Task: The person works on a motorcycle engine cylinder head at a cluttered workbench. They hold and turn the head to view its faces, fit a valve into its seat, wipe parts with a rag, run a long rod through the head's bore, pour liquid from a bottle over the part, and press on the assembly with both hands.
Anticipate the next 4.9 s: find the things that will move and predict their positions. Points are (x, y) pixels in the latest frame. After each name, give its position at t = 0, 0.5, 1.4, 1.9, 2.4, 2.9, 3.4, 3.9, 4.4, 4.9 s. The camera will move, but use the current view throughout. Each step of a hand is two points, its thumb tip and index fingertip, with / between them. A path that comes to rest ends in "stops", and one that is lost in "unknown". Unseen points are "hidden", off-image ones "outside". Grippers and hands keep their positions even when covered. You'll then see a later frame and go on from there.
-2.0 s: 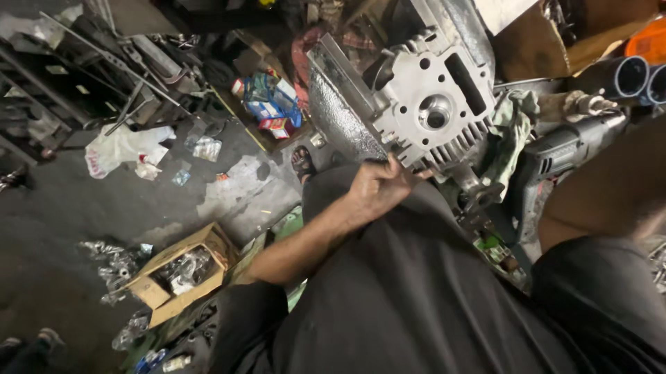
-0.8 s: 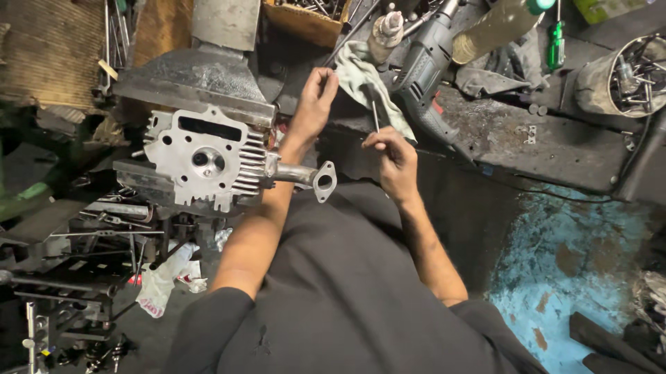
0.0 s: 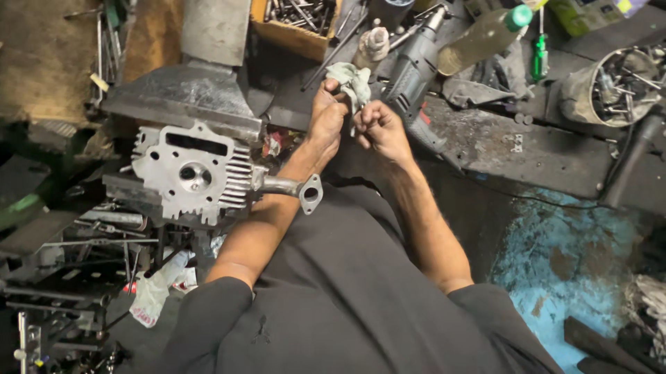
steel engine valve: (355, 125) (379, 157) (373, 146) (369, 139) (312, 161) (214, 169) (205, 172) (196, 176) stops
pale green rag: (351, 83) (368, 101) (346, 88) (332, 88) stops
left hand: (350, 112)/(340, 85) (351, 90)/(343, 70) (344, 86)/(349, 80) (334, 94)/(316, 74) (317, 158)/(314, 148) (294, 190)/(295, 178) (307, 179)/(318, 173) (258, 222)/(267, 201) (252, 201)/(254, 190) (260, 199)/(264, 186)
right hand: (360, 118)/(366, 120) (387, 172)/(389, 174) (369, 119)/(358, 113) (377, 170)/(376, 161) (315, 148)/(306, 121) (209, 159)/(213, 146) (221, 176)/(192, 182) (241, 169)/(198, 174) (259, 171)/(201, 173) (250, 173)/(196, 181)

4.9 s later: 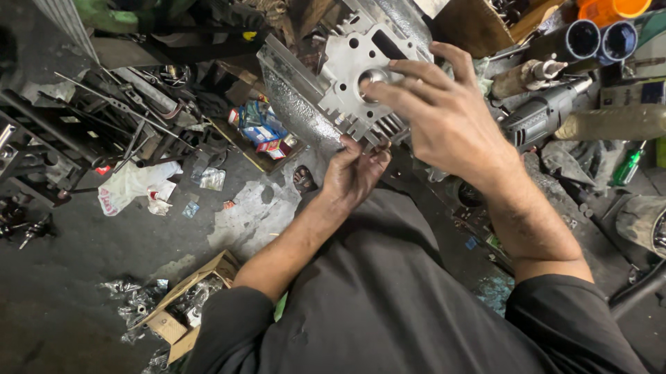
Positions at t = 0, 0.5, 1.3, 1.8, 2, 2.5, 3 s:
steel engine valve: (373, 83) (373, 85) (372, 85) (371, 86) (370, 90) (366, 93) (366, 95)
left hand: (353, 144)/(359, 136) (355, 145)/(369, 128) (364, 148)/(366, 130) (361, 151)/(376, 134) (360, 150)/(373, 132) (360, 146)/(375, 132) (361, 148)/(369, 129)
right hand: (414, 110)/(373, 86) (426, 106)/(377, 87) (396, 114)/(378, 64) (388, 131)/(377, 52) (386, 133)/(375, 57) (384, 108)/(368, 88) (381, 107)/(369, 89)

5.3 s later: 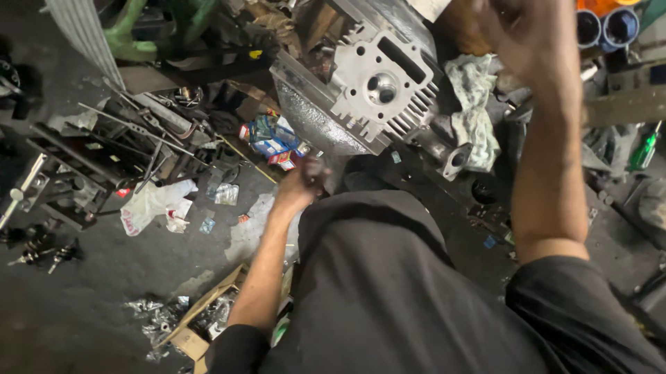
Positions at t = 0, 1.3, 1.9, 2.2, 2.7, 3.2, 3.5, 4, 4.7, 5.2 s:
aluminium cylinder head with intake pipe: (383, 85) (382, 80) (384, 84) (383, 82) (458, 159) (457, 201) (461, 184) (446, 180) (466, 258) (468, 264)
steel vise handle: hidden (338, 166) (238, 113) (282, 137) (346, 172) stops
left hand: (331, 171)/(318, 158) (343, 144)/(337, 145) (281, 122)/(272, 104) (281, 123)/(273, 111) (336, 194)/(340, 193) (451, 249)/(469, 131) (456, 207)/(452, 114) (466, 243)/(471, 111) (488, 327)/(580, 240) (477, 332)/(554, 239)
right hand: (477, 23)/(477, 29) (422, 153)/(415, 137) (424, 154)/(416, 136) (427, 154)/(419, 132) (480, 219)/(474, 197) (464, 283)/(456, 248) (481, 269)/(452, 252) (459, 256)/(428, 227) (447, 238)/(460, 223) (472, 247)/(472, 217)

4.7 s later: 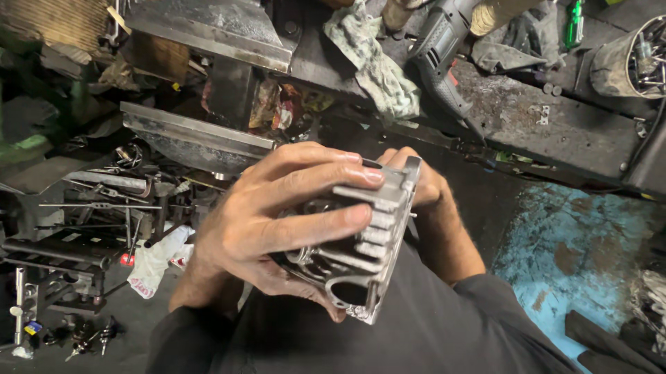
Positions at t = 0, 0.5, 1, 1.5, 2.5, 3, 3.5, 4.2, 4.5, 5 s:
aluminium cylinder head with intake pipe: (354, 237) (356, 241) (344, 212) (344, 189) (333, 201) (322, 189) (313, 164) (313, 97) (246, 92) (241, 67)
left hand: (343, 318)/(363, 211) (340, 325)/(345, 218) (340, 299)/(326, 161) (346, 276)/(323, 141) (294, 224)/(267, 160) (282, 227)/(256, 150) (266, 230)/(236, 159) (350, 211)/(341, 166) (372, 208)/(370, 169) (323, 209)/(316, 186)
right hand: (377, 205)/(381, 187) (400, 206)/(390, 176) (399, 213)/(360, 159) (387, 214)/(353, 150) (405, 227)/(388, 196) (393, 232)/(390, 204) (419, 158)/(406, 140) (283, 36)/outside (79, 80)/(93, 48) (99, 40)/(130, 54)

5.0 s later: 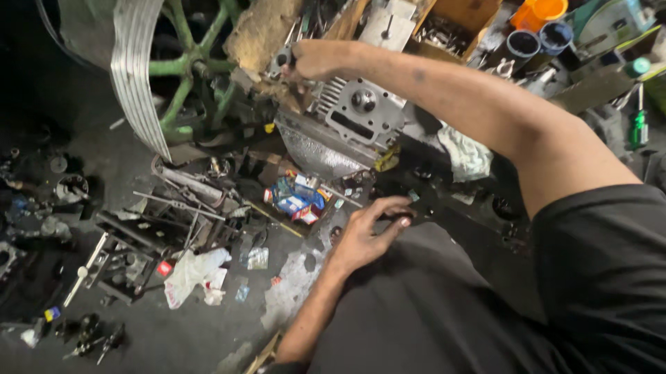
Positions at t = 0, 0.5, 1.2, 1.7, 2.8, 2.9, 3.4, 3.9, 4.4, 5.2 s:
left hand: (407, 222)/(406, 200) (377, 226)/(382, 226) (353, 198)/(374, 209) (220, 135)/(227, 125) (295, 128)/(292, 119) (307, 120)/(307, 106) (308, 121)/(308, 110) (318, 134)/(316, 125) (318, 135)/(316, 129) (314, 135)/(315, 123)
right hand: (281, 72)/(292, 84) (357, 6)/(348, 15) (383, 138)/(369, 136) (385, 146)/(372, 142) (445, 251)/(435, 228) (415, 236)/(406, 207) (370, 227)/(363, 213) (312, 194)/(308, 189) (375, 234)/(372, 228) (346, 219)/(339, 211)

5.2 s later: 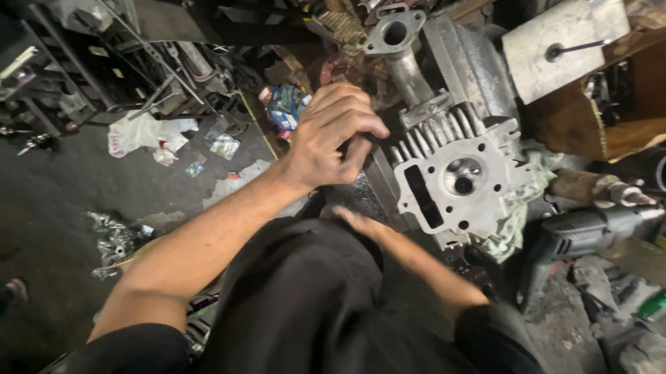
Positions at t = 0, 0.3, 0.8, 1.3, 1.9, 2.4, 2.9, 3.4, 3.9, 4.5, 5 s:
pale green rag: (517, 203) (517, 203) (517, 203) (562, 201) (491, 254) (531, 210) (596, 259) stops
steel engine valve: hidden hidden hidden hidden hidden hidden (551, 259) (498, 324) (465, 371) (433, 321) (626, 364)
left hand: (363, 136)/(375, 130) (365, 130)/(375, 129) (345, 123)/(354, 126) (422, 332)/(437, 332) (466, 230)/(479, 224) (503, 212)/(516, 163) (518, 286)/(541, 258) (476, 301)/(503, 311) (444, 366)/(458, 339) (444, 315)/(451, 320) (583, 336)/(613, 362)
right hand: (335, 199)/(333, 185) (302, 145)/(300, 131) (420, 225)/(426, 215) (497, 243)/(550, 230) (504, 278)/(513, 259) (604, 190)/(609, 185) (547, 270)/(599, 268) (528, 226)/(542, 218) (573, 222)/(589, 208) (662, 189)/outside outside/(647, 296)

